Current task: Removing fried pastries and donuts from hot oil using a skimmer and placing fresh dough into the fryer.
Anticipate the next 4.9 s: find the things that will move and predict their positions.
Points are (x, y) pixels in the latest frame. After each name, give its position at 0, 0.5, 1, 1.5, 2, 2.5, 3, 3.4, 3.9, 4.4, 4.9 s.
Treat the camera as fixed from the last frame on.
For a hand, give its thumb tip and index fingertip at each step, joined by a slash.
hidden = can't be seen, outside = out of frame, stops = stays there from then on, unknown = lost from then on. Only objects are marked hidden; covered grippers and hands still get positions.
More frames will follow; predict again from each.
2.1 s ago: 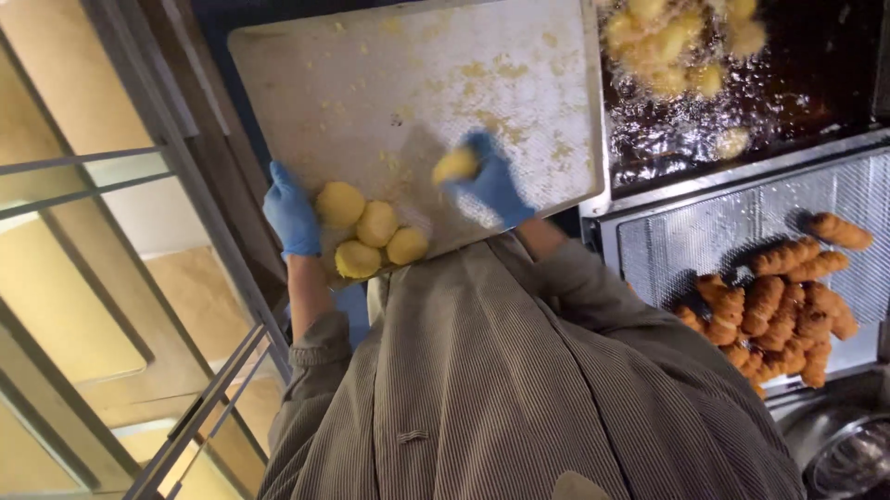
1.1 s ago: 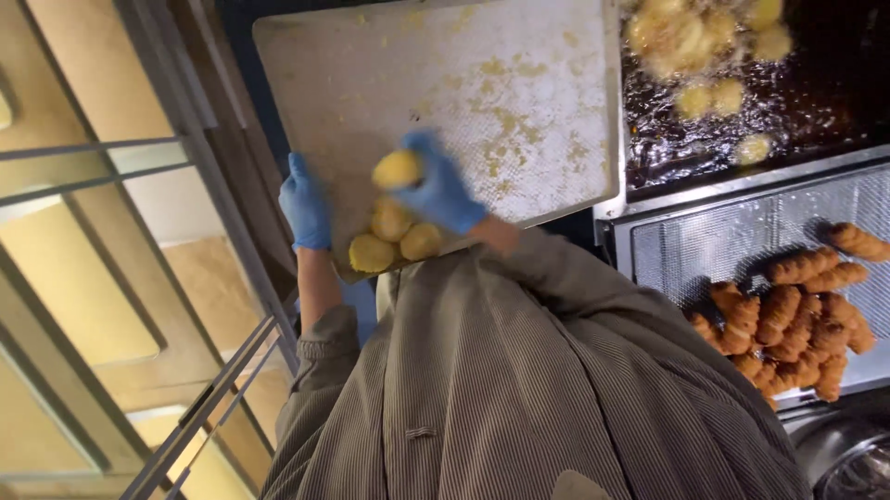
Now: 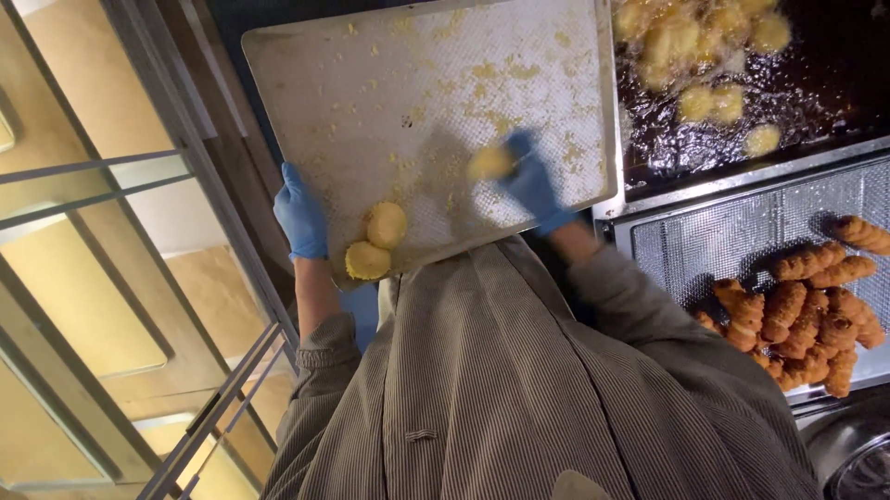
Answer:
metal baking tray: (438, 133) (459, 138) (434, 129) (440, 128) (435, 116) (419, 95) (463, 72) (484, 39) outside hidden hidden
round yellow dough piece: (385, 224) (385, 224) (450, 177) hidden hidden hidden hidden hidden hidden hidden hidden
round yellow dough piece: (367, 260) (367, 260) (367, 260) (367, 260) (386, 254) hidden hidden hidden hidden hidden hidden
left hand: (286, 166)/(311, 194) (307, 167)/(329, 194) (286, 163)/(310, 188) (291, 165)/(315, 193) (287, 165)/(316, 192) (274, 157)/(304, 181) (293, 96)/(315, 128) (262, 57)/(292, 95) outside outside unknown
right hand: (491, 174)/(507, 147) (543, 93)/(568, 59) (449, 193)/(461, 160) (591, 56)/(621, 33) (397, 263)/(389, 236) outside (584, 164)/(565, 151) (577, 184)/(577, 180) outside outside unknown

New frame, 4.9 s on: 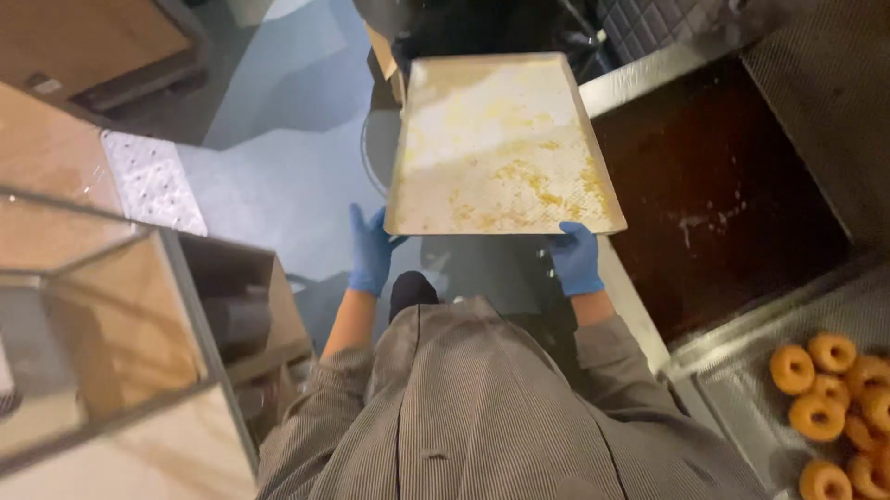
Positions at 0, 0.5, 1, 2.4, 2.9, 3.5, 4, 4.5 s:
metal baking tray: (498, 147) (486, 111) (478, 127) (393, 322) outside outside (454, 440) (448, 427)
left hand: (348, 211)/(392, 196) (412, 161)/(421, 170) (417, 190)/(414, 195) (327, 407)/(335, 408) outside outside outside/(435, 498) (418, 493)/(421, 475)
right hand: (567, 222)/(560, 209) (536, 105)/(532, 107) (530, 107)/(525, 112) (481, 376)/(481, 378) outside outside (504, 468)/(494, 469) (496, 438)/(490, 429)

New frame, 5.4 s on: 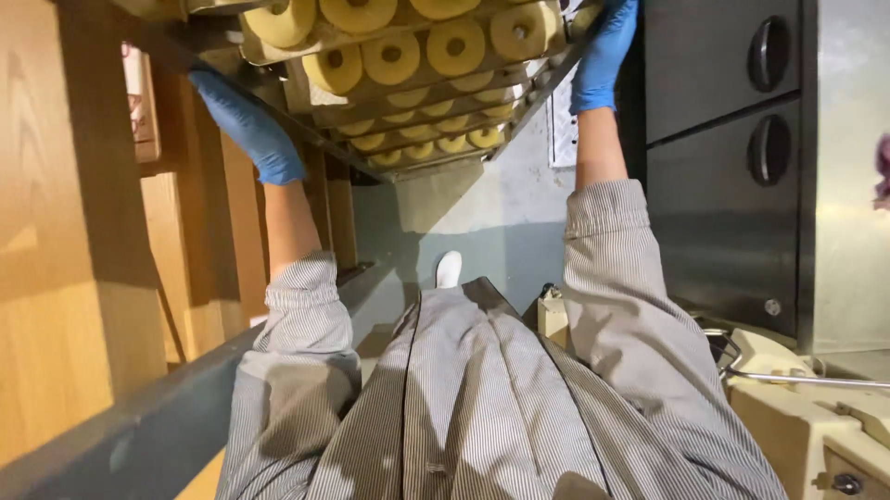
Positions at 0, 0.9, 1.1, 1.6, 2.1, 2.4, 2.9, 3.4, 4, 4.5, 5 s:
tall rack of raw donut trays: (410, 81) outside outside hidden hidden hidden hidden hidden hidden hidden hidden
left hand: (211, 95)/(189, 70) outside outside outside (571, 92)/(564, 80) (591, 257)/(592, 251) (643, 441)/(637, 436) (782, 494)/(764, 496) outside outside outside

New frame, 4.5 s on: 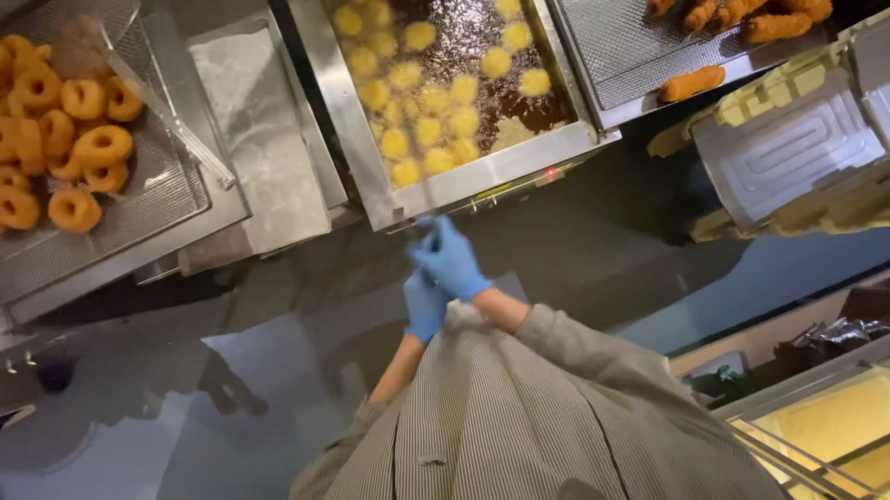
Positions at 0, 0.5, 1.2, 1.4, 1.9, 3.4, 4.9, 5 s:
metal tongs: (423, 208) (531, 115) (566, 103) (569, 125) (545, 111) (528, 145) (427, 54) (423, 39)
left hand: (444, 272)/(439, 263) (360, 278)/(373, 274) (391, 359)/(404, 359) (385, 336)/(395, 335) (384, 321)/(392, 318) (399, 345)/(408, 343) (417, 360)/(424, 356) (418, 361)/(424, 358)
right hand: (411, 257)/(417, 219) (543, 140)/(556, 127) (578, 147)/(589, 138) (580, 159)/(596, 142) (559, 138)/(567, 129) (555, 169)/(570, 147) (454, 63)/(464, 43) (456, 61)/(468, 40)

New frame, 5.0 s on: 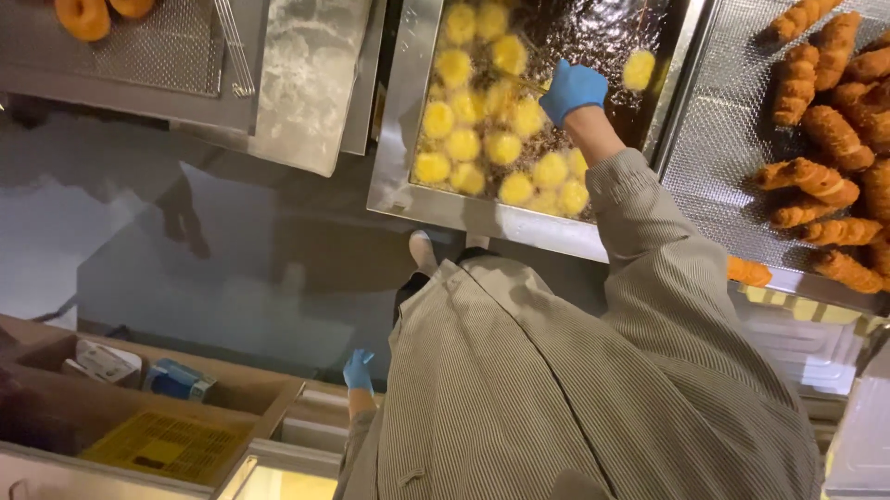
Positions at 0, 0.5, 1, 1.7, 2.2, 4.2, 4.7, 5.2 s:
metal tongs: (526, 78) outside outside outside (542, 77) (182, 60) stops
perforated metal fryer lid: hidden hidden outside outside outside hidden (591, 44) (572, 94)
left hand: (359, 343)/(365, 342) (355, 347)/(359, 349) (369, 355)/(375, 355) (370, 354)/(376, 356) (327, 328)/(329, 330) (332, 351)/(342, 355) (288, 313)/(302, 315) (278, 334)/(280, 336)
right hand: (544, 94)/(567, 81) outside outside outside (548, 116)/(576, 117) unknown

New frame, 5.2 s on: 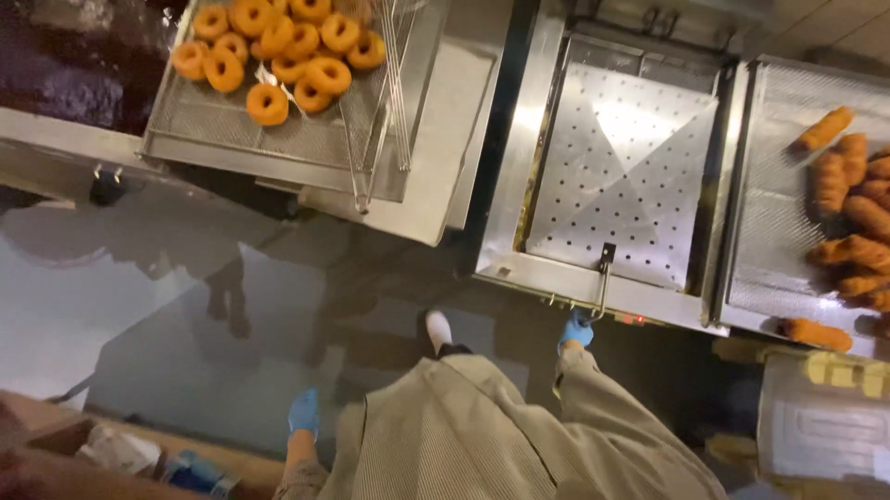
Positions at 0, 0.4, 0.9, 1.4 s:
left hand: (316, 382)/(315, 385) (284, 405)/(287, 421) (306, 442)/(298, 440) (256, 426)/(261, 426)
right hand: (575, 306)/(575, 319) (501, 305)/(503, 303) (385, 297)/(381, 297) (384, 307)/(391, 311)

